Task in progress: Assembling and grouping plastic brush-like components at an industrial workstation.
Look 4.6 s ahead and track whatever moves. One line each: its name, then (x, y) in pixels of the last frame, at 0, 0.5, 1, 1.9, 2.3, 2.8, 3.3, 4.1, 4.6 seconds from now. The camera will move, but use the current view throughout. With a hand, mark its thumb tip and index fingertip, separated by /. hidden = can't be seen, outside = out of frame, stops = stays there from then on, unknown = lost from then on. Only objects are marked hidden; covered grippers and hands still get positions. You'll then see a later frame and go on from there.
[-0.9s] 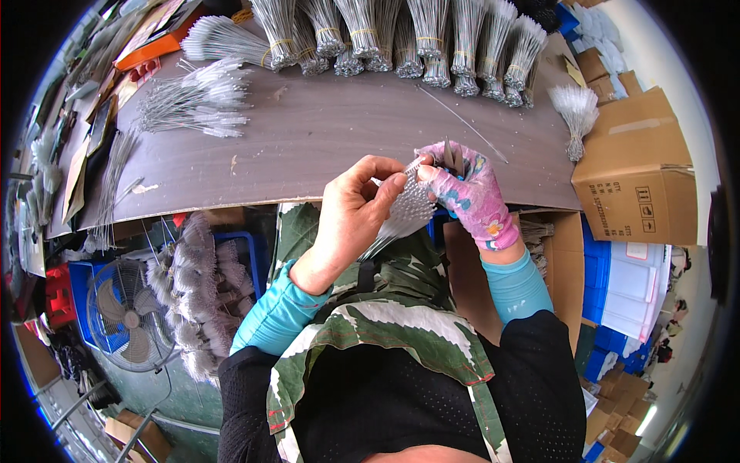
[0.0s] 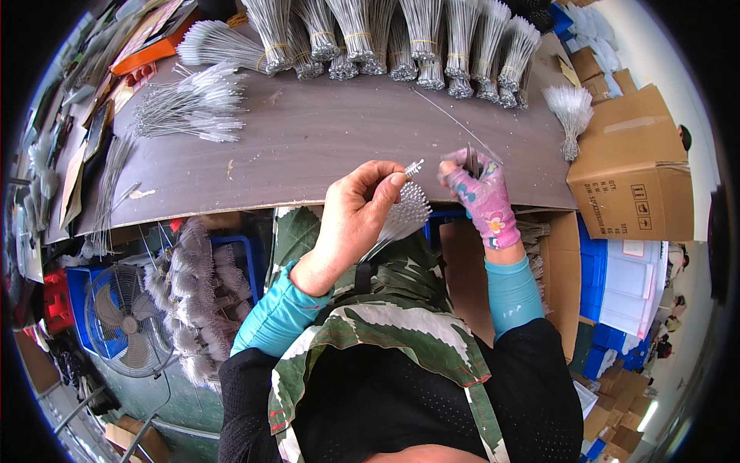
single thin white wire brush: (408, 171) (409, 170) (387, 164) (292, 142) hidden hidden hidden hidden hidden
blue-handled scissors: (472, 171) (468, 177) (481, 222) hidden hidden hidden (457, 228) (476, 235) (489, 236)
left hand: (400, 178)/(401, 176) (400, 177)/(408, 178) (377, 168)/(391, 181) (284, 151)/(301, 143) (181, 92)/(185, 85) (207, 110)/(209, 102) (208, 121)/(214, 112) (304, 220)/(305, 204) (398, 255)/(361, 204)
right hand: (445, 164)/(443, 165) (445, 163)/(435, 153) (477, 202)/(457, 206) (460, 168)/(454, 160) (441, 185)/(458, 168) (448, 192)/(455, 174) (504, 201)/(485, 189) (485, 213)/(476, 213) (497, 213)/(484, 206)

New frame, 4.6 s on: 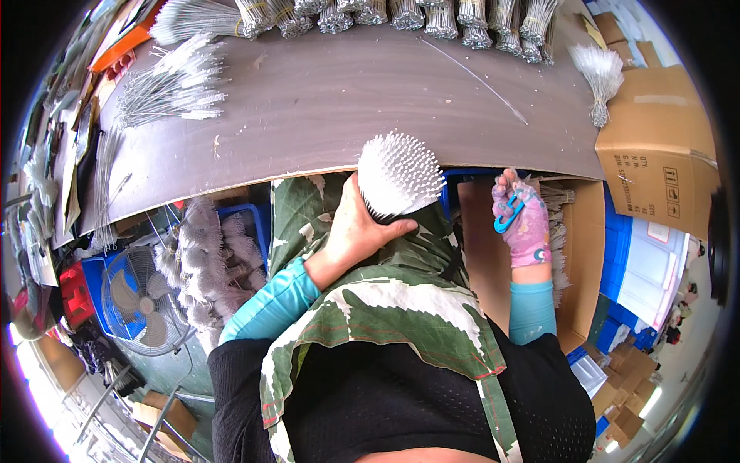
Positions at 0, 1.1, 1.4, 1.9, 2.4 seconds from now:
bundle of white wire brushes: (398, 182) (396, 183) (398, 182) (402, 183) (364, 177)
blue-handled scissors: (510, 205) hidden hidden (436, 136) (504, 206)
left hand: (410, 224)/(368, 169) (388, 204)/(389, 170) (388, 201)/(388, 167) (388, 199)/(392, 172) (351, 193)/(367, 190)
right hand: (520, 179)/(505, 171) (410, 160)/(447, 183) (408, 163)/(445, 185) (418, 104)/(425, 152) (502, 179)/(491, 181)

